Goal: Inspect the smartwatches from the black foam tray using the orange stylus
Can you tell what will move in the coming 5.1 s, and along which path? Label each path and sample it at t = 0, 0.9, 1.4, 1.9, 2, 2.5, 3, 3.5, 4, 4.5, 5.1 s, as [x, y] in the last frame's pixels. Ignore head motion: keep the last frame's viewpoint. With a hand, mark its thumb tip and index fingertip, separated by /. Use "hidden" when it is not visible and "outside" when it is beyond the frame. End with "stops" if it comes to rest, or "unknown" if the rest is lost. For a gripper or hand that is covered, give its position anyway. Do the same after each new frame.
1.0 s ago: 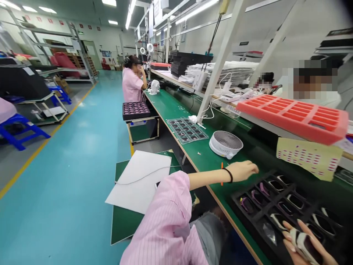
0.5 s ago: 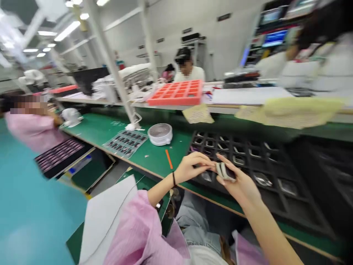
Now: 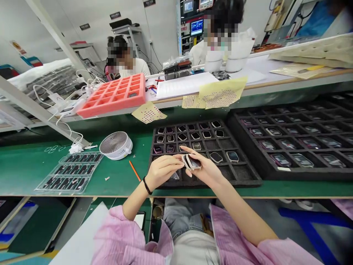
small stack of smartwatches: [191, 162] [191, 168] [190, 167] [190, 153] [191, 152] [192, 157] [189, 161] [206, 157] [207, 157] [203, 160] [201, 165]
left hand: [179, 168]/[184, 168] [184, 178]/[183, 176] [182, 170]/[181, 171] [181, 157]/[178, 154] [183, 157]/[181, 156] [186, 158]/[185, 164] [177, 160]/[176, 162] [190, 162]/[190, 161] [196, 158]/[193, 158] [196, 166]/[196, 164] [195, 170]/[195, 170]
right hand: [188, 155]/[181, 147] [185, 163]/[175, 153] [185, 158]/[177, 149] [189, 149]/[183, 142] [191, 148]/[185, 141] [191, 150]/[186, 138] [186, 156]/[187, 142] [205, 151]/[202, 141] [206, 151]/[198, 142] [200, 152]/[191, 145] [197, 159]/[191, 152]

